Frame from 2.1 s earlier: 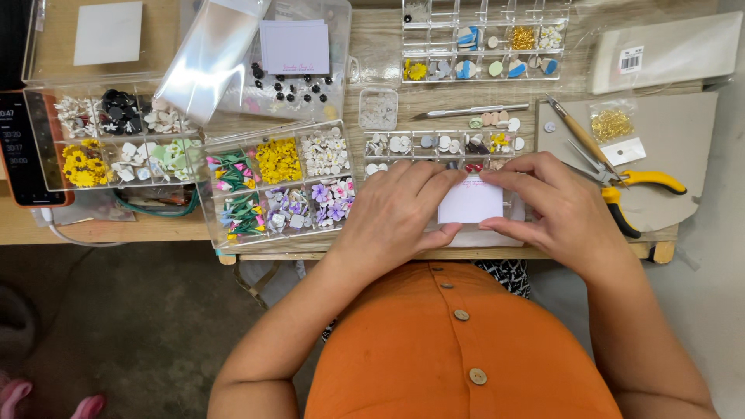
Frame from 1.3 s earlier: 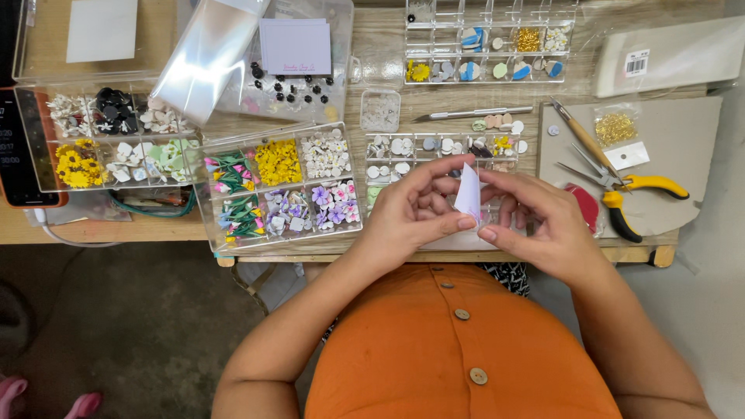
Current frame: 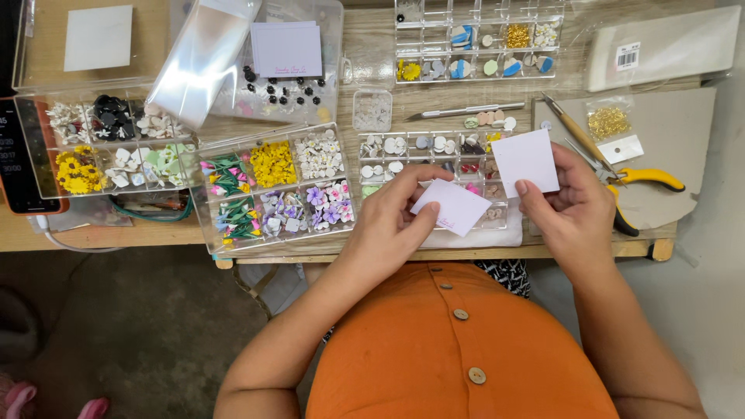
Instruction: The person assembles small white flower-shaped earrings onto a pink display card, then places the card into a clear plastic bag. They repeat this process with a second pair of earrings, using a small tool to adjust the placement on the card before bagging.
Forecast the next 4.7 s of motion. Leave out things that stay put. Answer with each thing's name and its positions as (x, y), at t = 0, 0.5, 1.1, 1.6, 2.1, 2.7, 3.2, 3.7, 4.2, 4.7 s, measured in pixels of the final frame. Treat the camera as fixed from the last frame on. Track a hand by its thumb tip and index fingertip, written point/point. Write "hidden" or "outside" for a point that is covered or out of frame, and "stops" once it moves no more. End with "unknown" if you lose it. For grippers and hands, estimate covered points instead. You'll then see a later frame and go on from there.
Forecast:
pale pink display card: (525, 162) (545, 189) (585, 192) (598, 187) (580, 208) (582, 222) (587, 217) (584, 215) (578, 214) (571, 202)
pale pink display card: (451, 207) (448, 198) (446, 188) stops
wooden-handled piercing tool: (577, 133) (577, 133) (593, 130) (628, 141) (705, 234) (692, 218) (670, 213) (667, 209) (657, 214) (628, 232)
left hand: (430, 207)/(447, 181) (510, 200)/(524, 183) (558, 188)/(557, 186) (582, 185)/(616, 157) (568, 205)/(557, 205) (550, 235)/(561, 206) (554, 221)/(562, 208) (549, 219)/(560, 208) (547, 218)/(557, 208) (564, 236)/(572, 232)
right hand: (521, 185)/(538, 145) (541, 212)/(566, 154) (608, 168)/(613, 152) (615, 175)/(630, 170) (641, 216)/(640, 207) (641, 201)/(630, 191) (622, 205)/(619, 197) (622, 200)/(624, 198) (606, 199)/(614, 199) (585, 204)/(586, 205)

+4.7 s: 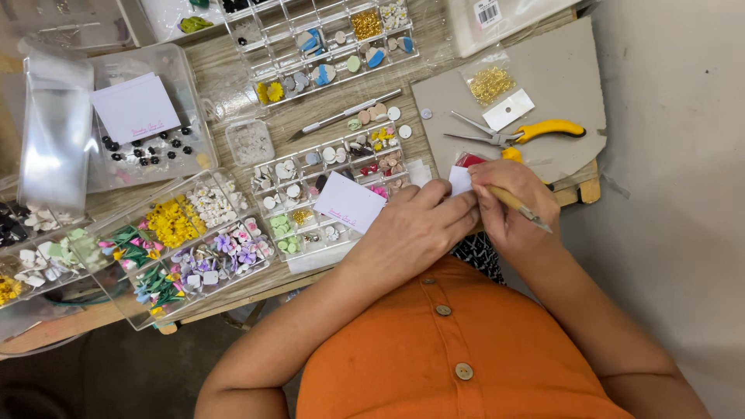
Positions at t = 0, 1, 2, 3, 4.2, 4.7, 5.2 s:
pale pink display card: (462, 182) (471, 192) (478, 194) (359, 222) (219, 320) (196, 326) (198, 322)
wooden-handled piercing tool: (512, 203) (559, 184) (522, 121) (469, 103) stops
left hand: (464, 218)/(473, 211) (463, 219)/(477, 206) (463, 217)/(474, 209) (325, 245)/(335, 229) (168, 353)/(167, 351) (135, 359)/(137, 354) (137, 356)/(133, 353)
right hand: (472, 181)/(475, 181) (520, 177)/(526, 174) (509, 144)/(523, 130) (355, 212)/(356, 207) (185, 338)/(189, 332) (156, 345)/(161, 340) (158, 339)/(165, 331)

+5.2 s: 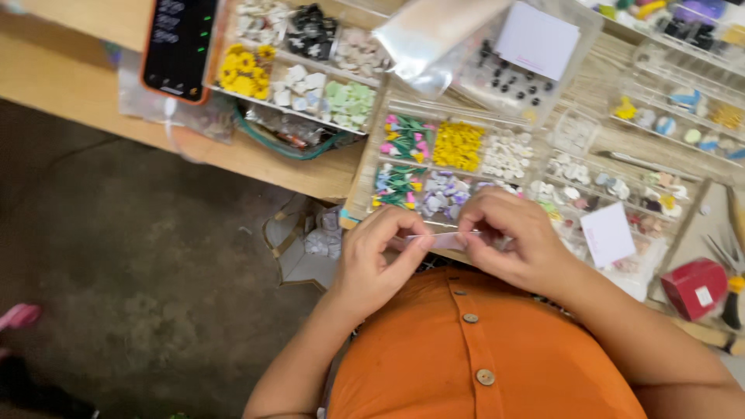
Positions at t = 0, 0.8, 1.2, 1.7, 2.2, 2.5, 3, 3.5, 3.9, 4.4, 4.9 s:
pale pink display card: (443, 240) (627, 282) (691, 303) (687, 282) (692, 283) (703, 285) (720, 289) (734, 287) stops
pale pink display card: (608, 234) (608, 234) (608, 234) (616, 241) (596, 255) (593, 243) (588, 221) (580, 234) stops
left hand: (432, 238)/(427, 233) (647, 289)/(654, 265) (722, 302)/(733, 288) (645, 251)/(686, 239) (617, 273)/(666, 244) (645, 256)/(650, 247) (625, 222)/(651, 207) (609, 228)/(629, 213) (578, 200)/(597, 165) (228, 90)/(229, 57) (222, 44)/(222, 34)
right hand: (454, 236)/(459, 234) (646, 316)/(673, 273) (696, 330)/outside (706, 313)/outside (711, 314)/outside (723, 311)/outside (738, 289)/outside (674, 267)/(674, 253) (621, 222)/(629, 189) (344, 80)/(314, 43) (265, 28)/(259, 24)

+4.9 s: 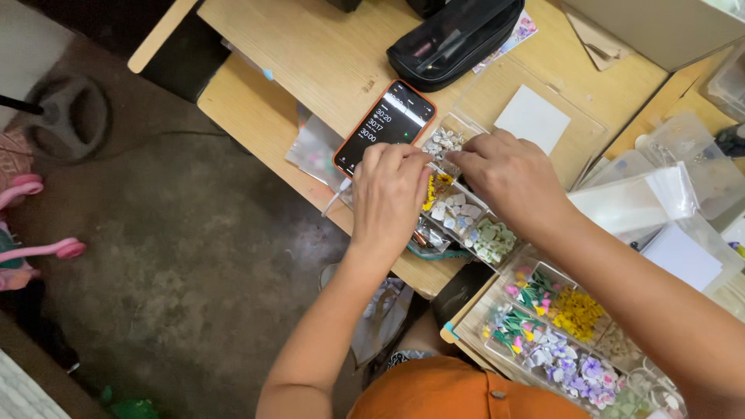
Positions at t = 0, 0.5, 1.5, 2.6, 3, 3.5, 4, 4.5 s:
white flower dangle earring: hidden (446, 153) (517, 162) (521, 180) (560, 215) (740, 397) outside outside
white flower dangle earring: hidden hidden (470, 144) (457, 141) (502, 192) (675, 390) hidden hidden
left hand: (427, 169)/(430, 161) (430, 157)/(434, 150) (461, 137)/(464, 138) (449, 144)/(451, 139) (502, 189)/(501, 185) (712, 410)/(715, 406) outside outside
right hand: (462, 167)/(455, 160) (462, 153)/(462, 151) (523, 170)/(523, 160) (533, 185)/(527, 178) (568, 221)/(562, 216) (744, 412)/outside outside outside

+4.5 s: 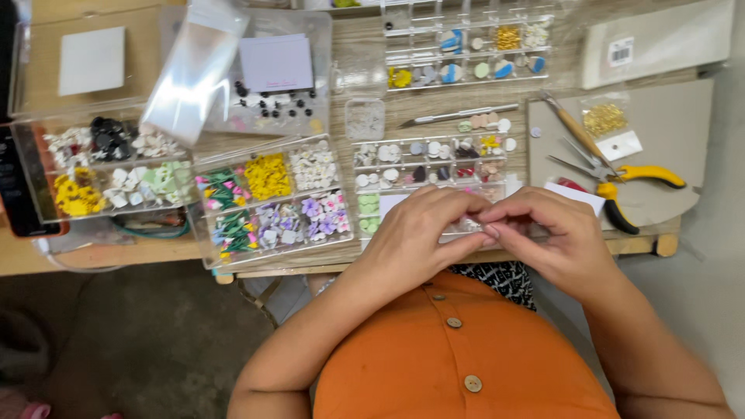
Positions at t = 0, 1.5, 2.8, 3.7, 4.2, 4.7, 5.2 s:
pale pink display card: (576, 198) (578, 209) (531, 230) (516, 214) (508, 212) (488, 225) (488, 226)
white flower dangle earring: (482, 226) (596, 209) (546, 233) (488, 252) (480, 249) (458, 251) hidden
left hand: (493, 238)/(488, 215) (570, 195)/(576, 178) (531, 241)/(552, 216) (481, 214)/(495, 191) (476, 216)/(482, 190) (468, 213)/(469, 203) (470, 221)/(473, 208)
right hand: (491, 228)/(484, 217) (620, 235)/(607, 227) (552, 236)/(556, 230) (504, 257)/(516, 193) (498, 258)/(513, 190) (502, 236)/(508, 233) (503, 237)/(508, 235)

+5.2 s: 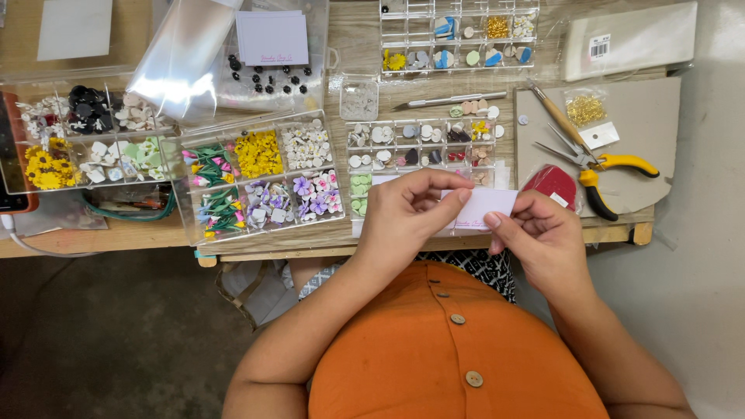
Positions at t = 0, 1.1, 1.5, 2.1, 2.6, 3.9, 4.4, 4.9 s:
pale pink display card: (478, 209) (360, 192) (339, 171) (332, 155) (333, 140) (380, 184) (386, 187) (376, 172)
white flower dangle earring: hidden hidden (387, 173) (372, 163) (351, 154) hidden hidden hidden
left hand: (464, 193)/(467, 180) (332, 190)/(328, 176) (322, 170)/(320, 159) (315, 159)/(312, 149) (310, 149)/(308, 140) (350, 177)/(346, 167) (355, 181)/(349, 170) (344, 160)/(345, 157)
right hand: (492, 219)/(497, 217) (405, 175)/(397, 170) (360, 99)/(364, 92) (349, 98)/(357, 100) (356, 122)/(348, 125) (358, 161)/(359, 164) (362, 166)/(363, 169) (393, 146)/(386, 138)

